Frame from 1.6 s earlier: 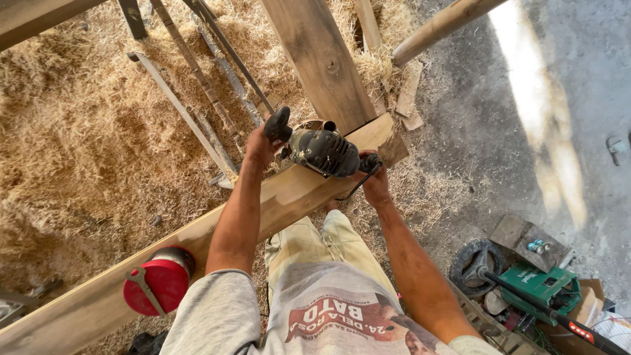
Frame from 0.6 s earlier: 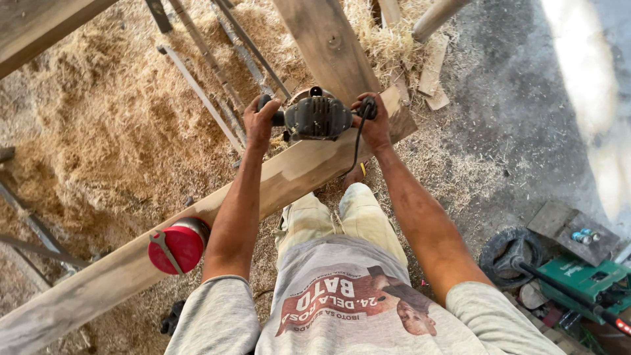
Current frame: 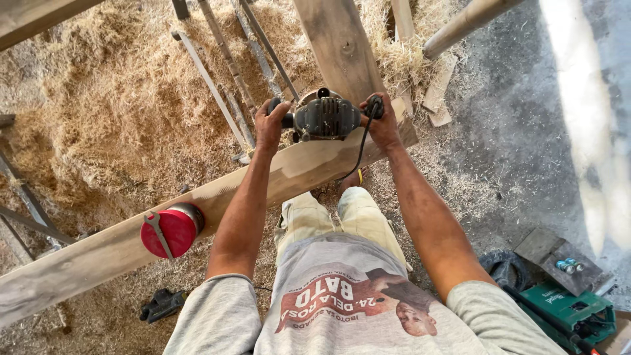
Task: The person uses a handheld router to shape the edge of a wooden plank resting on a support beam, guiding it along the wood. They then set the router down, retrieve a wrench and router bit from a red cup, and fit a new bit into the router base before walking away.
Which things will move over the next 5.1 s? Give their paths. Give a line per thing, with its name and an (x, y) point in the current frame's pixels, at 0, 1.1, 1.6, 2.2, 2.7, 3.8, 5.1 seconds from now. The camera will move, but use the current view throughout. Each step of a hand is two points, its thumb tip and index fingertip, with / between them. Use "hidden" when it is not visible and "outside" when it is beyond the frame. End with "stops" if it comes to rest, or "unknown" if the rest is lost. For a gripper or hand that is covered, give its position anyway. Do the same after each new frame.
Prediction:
handheld electric router: (324, 117) (345, 128) (431, 138) (454, 115) (434, 105) stops
left hand: (292, 91)/(291, 96) (318, 104)/(307, 102) (407, 116)/(395, 111) (425, 103)/(414, 100) (407, 98)/(396, 99) (399, 100)/(390, 101) (398, 100)/(390, 101)
right hand: (341, 104)/(362, 87) (375, 120)/(393, 106) (459, 131)/(474, 120) (480, 103)/(489, 85) (447, 85)/(459, 65) (441, 75)/(451, 54) (445, 76)/(459, 59)

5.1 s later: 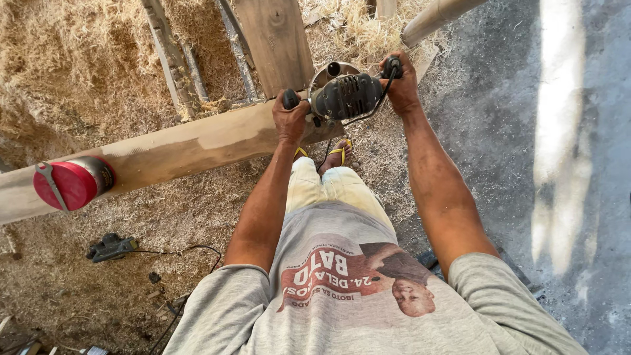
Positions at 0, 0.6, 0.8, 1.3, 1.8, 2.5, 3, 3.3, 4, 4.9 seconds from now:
handheld electric router: (344, 96) (350, 97) (377, 116) (447, 128) (454, 131) (433, 140) (434, 144) (429, 148) (439, 163) (464, 189)
left hand: (310, 87)/(301, 85) (319, 80)/(309, 77) (347, 96)/(338, 92) (420, 115)/(413, 113) (419, 135)/(413, 132) (403, 145)/(398, 142) (404, 146)/(399, 143) (400, 151)/(394, 147) (410, 163)/(405, 161) (429, 202)/(421, 204)
right hand: (363, 69)/(378, 52) (372, 80)/(382, 61) (401, 102)/(413, 85) (474, 116)/(484, 98) (481, 115)/(488, 100) (455, 127)/(460, 113) (458, 131)/(463, 118) (453, 135)/(458, 122) (462, 152)/(467, 138) (490, 165)/(492, 148)

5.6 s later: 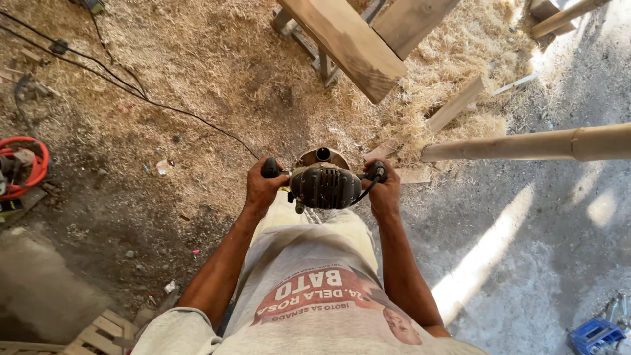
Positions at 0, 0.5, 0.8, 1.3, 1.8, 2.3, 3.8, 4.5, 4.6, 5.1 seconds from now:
handheld electric router: (323, 183) (305, 141) (314, 103) (352, 48) (363, 66) (365, 52) hidden hidden hidden (373, 53)
left hand: (288, 176)/(281, 171) (266, 134)/(258, 129) (275, 95)/(266, 87) (316, 35)/(306, 32) (346, 31)/(331, 37) (350, 11)/(330, 22) (255, 141)/(255, 142) (250, 132)/(249, 137) (246, 135)/(245, 137) (269, 68)/(273, 71)
right hand: (359, 182)/(367, 165) (341, 136)/(350, 118) (348, 94)/(356, 76) (387, 56)/(392, 47) (391, 73)/(386, 85) (395, 64)/(390, 78) (269, 139)/(272, 139) (258, 143)/(261, 143) (249, 142)/(252, 142) (270, 86)/(279, 79)

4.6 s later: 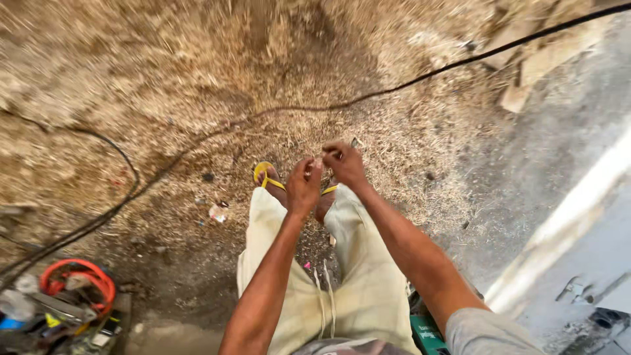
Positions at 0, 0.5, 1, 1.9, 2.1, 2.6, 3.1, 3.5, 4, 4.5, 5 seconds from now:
small dark bolt: hidden (474, 111) outside outside outside outside outside outside outside outside hidden
left hand: (321, 156)/(314, 152) (478, 97)/(469, 86) outside outside outside outside unknown
right hand: (320, 151)/(320, 144) (467, 139)/(494, 103) outside outside/(585, 2) (575, 25)/(563, 25) outside outside unknown

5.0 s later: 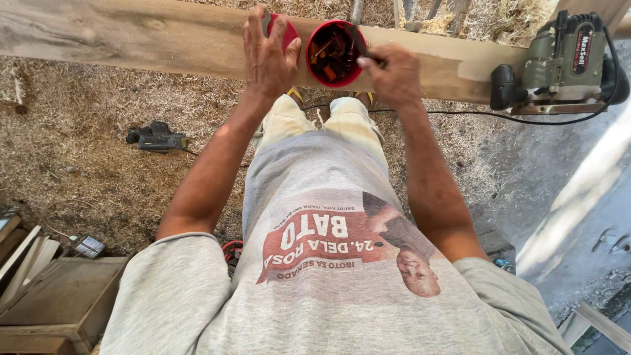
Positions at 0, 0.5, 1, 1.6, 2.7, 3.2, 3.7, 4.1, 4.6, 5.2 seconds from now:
short black wrench: (361, 44) (375, 49) (366, 43) stops
metal router guide with knob: hidden hidden (263, 28) (245, 26) (240, 34) stops
yellow router bit: hidden hidden hidden hidden (323, 70) (299, 49) (279, 44) (288, 44) (286, 46) (282, 47)
dark router bit with bearing: hidden hidden hidden hidden hidden hidden hidden hidden (330, 45) (364, 44)
left hand: (302, 39)/(287, 8) (319, 53)/(317, 52) (258, 32)/(253, 35) (284, 36)/(276, 22) (330, 67)/(315, 53) (290, 37)/(295, 33) (301, 49)/(295, 36) (291, 41)/(286, 21) (296, 47)/(296, 35) (306, 56)/(310, 48)
right hand: (364, 60)/(369, 58) (369, 62)/(386, 57) (348, 62)/(352, 45) (341, 58)/(341, 49) (381, 52)/(384, 50) (340, 58)/(341, 49) (336, 55)/(338, 47) (329, 51)/(328, 43) (330, 53)/(336, 37) (363, 52)/(369, 40)

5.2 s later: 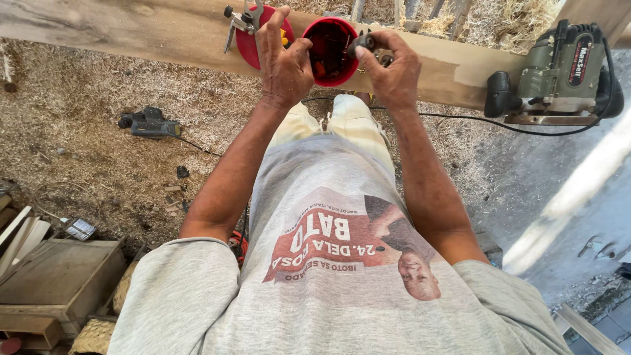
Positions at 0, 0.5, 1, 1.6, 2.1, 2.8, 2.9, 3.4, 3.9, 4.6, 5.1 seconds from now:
dark router bit with bearing: (362, 43) (368, 48) (367, 62) (353, 65) (353, 65) hidden hidden hidden hidden hidden hidden
orange router bit with black holder: hidden hidden hidden hidden (295, 45) (297, 38) (291, 33) (281, 39) (288, 42) (312, 62) hidden
thin metal rod: hidden hidden hidden hidden hidden hidden hidden hidden (341, 50) (340, 60) (344, 74)
left hand: (303, 52)/(307, 44) (288, 34)/(284, 34) (308, 45)/(308, 35) (310, 59)/(309, 53) (302, 53)/(295, 29) (306, 46)/(294, 19) (298, 39)/(286, 14) (291, 46)/(275, 23) (298, 48)/(284, 24) (315, 74)/(312, 49) (317, 68)/(307, 56)
right hand: (360, 51)/(368, 38) (363, 55)/(376, 42) (363, 63)/(371, 55) (360, 57)/(373, 53) (353, 61)/(355, 56) (324, 64)/(321, 58) (322, 66)/(320, 60) (330, 59)/(330, 52) (347, 53)/(348, 47) (350, 52)/(353, 49) (347, 76)/(348, 70)

